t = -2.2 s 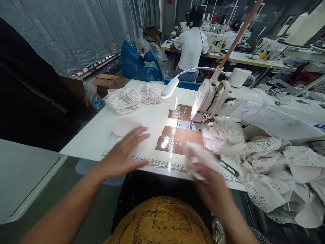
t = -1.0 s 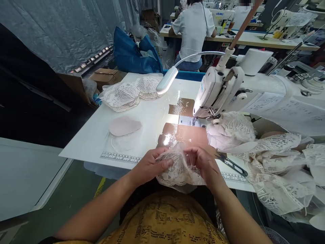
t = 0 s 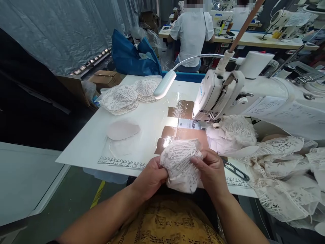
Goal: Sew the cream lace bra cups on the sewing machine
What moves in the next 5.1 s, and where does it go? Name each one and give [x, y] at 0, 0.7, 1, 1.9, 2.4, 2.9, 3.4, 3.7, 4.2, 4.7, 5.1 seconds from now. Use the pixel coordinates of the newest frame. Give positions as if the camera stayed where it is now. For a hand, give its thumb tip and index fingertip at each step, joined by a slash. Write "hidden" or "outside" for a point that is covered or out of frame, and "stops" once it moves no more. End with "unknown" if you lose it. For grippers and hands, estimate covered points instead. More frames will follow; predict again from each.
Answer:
cream lace padded bra cup: [181, 165] [179, 169] [180, 166] [179, 164] [179, 165] [178, 168] [173, 126] [176, 127] [179, 124] [179, 121] [178, 120]
left hand: [179, 175]/[182, 165] [178, 169]/[176, 167] [175, 156]/[177, 152] [173, 157]/[172, 149] [182, 153]/[180, 158] [183, 143]/[177, 150] [181, 128]/[180, 134] [192, 139]/[187, 142] [191, 130]/[193, 128] [189, 127]/[192, 124] [182, 126]/[188, 123]
right hand: [190, 159]/[195, 167] [183, 158]/[183, 163] [185, 152]/[186, 158] [184, 151]/[187, 156] [183, 150]/[183, 151] [187, 146]/[188, 149] [199, 136]/[193, 134] [197, 138]/[191, 140] [199, 137]/[191, 130] [202, 139]/[191, 130] [202, 140]/[190, 133]

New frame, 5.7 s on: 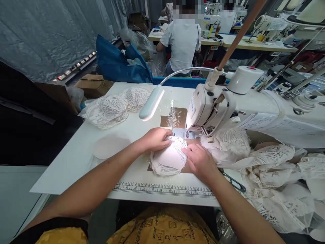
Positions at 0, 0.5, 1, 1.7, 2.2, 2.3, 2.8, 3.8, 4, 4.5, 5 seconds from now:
cream lace padded bra cup: [169, 157] [169, 153] [167, 155] [170, 162] [171, 160] [172, 161] [175, 161] [170, 147] stops
left hand: [170, 142]/[171, 139] [173, 135]/[162, 129] [171, 142]/[172, 138] [173, 140]/[176, 132] [175, 139]/[178, 137] [179, 147]/[182, 144] [183, 149]/[187, 142] [179, 148]/[176, 152] [180, 152]/[178, 153] [178, 150]/[179, 152] [179, 156]/[185, 155]
right hand: [192, 155]/[182, 152] [192, 155]/[183, 154] [190, 154]/[182, 153] [186, 151]/[184, 158] [194, 149]/[187, 143] [193, 152]/[184, 148] [195, 149]/[187, 144] [200, 160]/[190, 157] [200, 163]/[191, 162] [196, 163]/[186, 156] [197, 165]/[186, 157]

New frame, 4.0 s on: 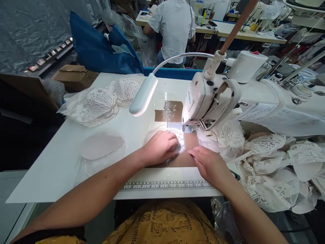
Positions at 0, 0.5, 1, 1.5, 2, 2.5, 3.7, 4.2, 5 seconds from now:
cream lace padded bra cup: [166, 142] [166, 142] [165, 140] [164, 141] [164, 142] [166, 139] [166, 124] [167, 143] [169, 147]
left hand: [177, 147]/[174, 148] [175, 146]/[176, 148] [176, 151]/[182, 150] [176, 150]/[183, 149] [173, 148]/[182, 142] [173, 145]/[183, 139] [173, 131]/[182, 129] [175, 137]/[177, 133] [178, 143]/[181, 141]
right hand: [197, 157]/[188, 157] [193, 157]/[182, 151] [194, 159]/[182, 152] [195, 155]/[184, 148] [196, 156]/[184, 149] [195, 153]/[184, 149] [192, 143]/[182, 134] [193, 142]/[185, 135] [192, 145]/[183, 140]

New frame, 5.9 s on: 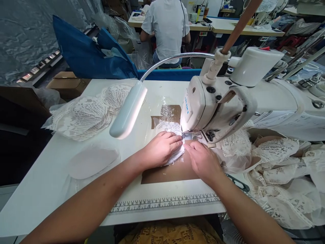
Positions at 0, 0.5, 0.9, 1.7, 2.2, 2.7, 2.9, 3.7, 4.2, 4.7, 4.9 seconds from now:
cream lace padded bra cup: [168, 141] [166, 137] [165, 133] [166, 135] [166, 135] [166, 134] [165, 134] [166, 134] [166, 132] [166, 131] [166, 129]
left hand: [177, 149]/[184, 144] [175, 144]/[180, 138] [176, 153]/[182, 149] [174, 151]/[172, 149] [176, 151]/[182, 146] [178, 153]/[183, 147] [180, 152]/[184, 145] [180, 150]/[184, 145] [178, 148]/[181, 142] [178, 154]/[183, 152] [178, 150]/[183, 145]

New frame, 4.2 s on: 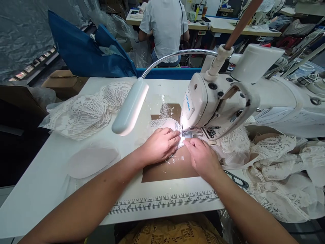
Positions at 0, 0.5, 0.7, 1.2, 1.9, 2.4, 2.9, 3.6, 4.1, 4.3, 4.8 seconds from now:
cream lace padded bra cup: [166, 131] [166, 129] [166, 127] [164, 122] [152, 120] stops
cream lace padded bra cup: [92, 164] [92, 164] [92, 164] [92, 164] [76, 172] [164, 193] [174, 160] [170, 160] [168, 156] stops
left hand: [179, 146]/[181, 140] [179, 152]/[183, 150] [178, 148]/[183, 143] [175, 138]/[177, 132] [95, 148]/[90, 145] [164, 173]/[168, 157] [177, 140]/[177, 140] [180, 148]/[183, 141] [178, 147]/[183, 143] [181, 153]/[183, 147] [179, 151]/[180, 146]
right hand: [194, 149]/[184, 141] [194, 152]/[183, 145] [193, 150]/[183, 142] [191, 149]/[183, 145] [189, 152]/[185, 147] [194, 152]/[186, 145] [188, 156]/[187, 161] [186, 149]/[184, 141] [193, 146]/[186, 141] [194, 147]/[185, 142] [193, 149]/[183, 144]

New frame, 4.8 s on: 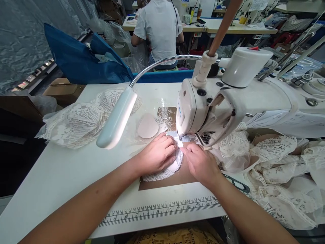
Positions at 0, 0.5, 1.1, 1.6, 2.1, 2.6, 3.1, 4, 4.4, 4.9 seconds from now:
cream lace padded bra cup: [164, 161] [163, 157] [164, 154] [164, 150] [164, 145] [163, 140] stops
left hand: [176, 156]/[178, 152] [174, 153]/[182, 149] [174, 151]/[181, 145] [175, 151]/[181, 144] [173, 148]/[177, 138] [172, 150]/[168, 153] [173, 157]/[179, 150] [173, 160]/[179, 151] [173, 162]/[179, 156] [174, 163]/[179, 158]
right hand: [191, 154]/[181, 149] [191, 153]/[181, 147] [190, 152]/[180, 144] [190, 154]/[181, 147] [190, 152]/[179, 144] [190, 153]/[181, 148] [192, 157]/[180, 151] [193, 158]/[180, 155] [191, 163]/[179, 162] [194, 161]/[179, 158]

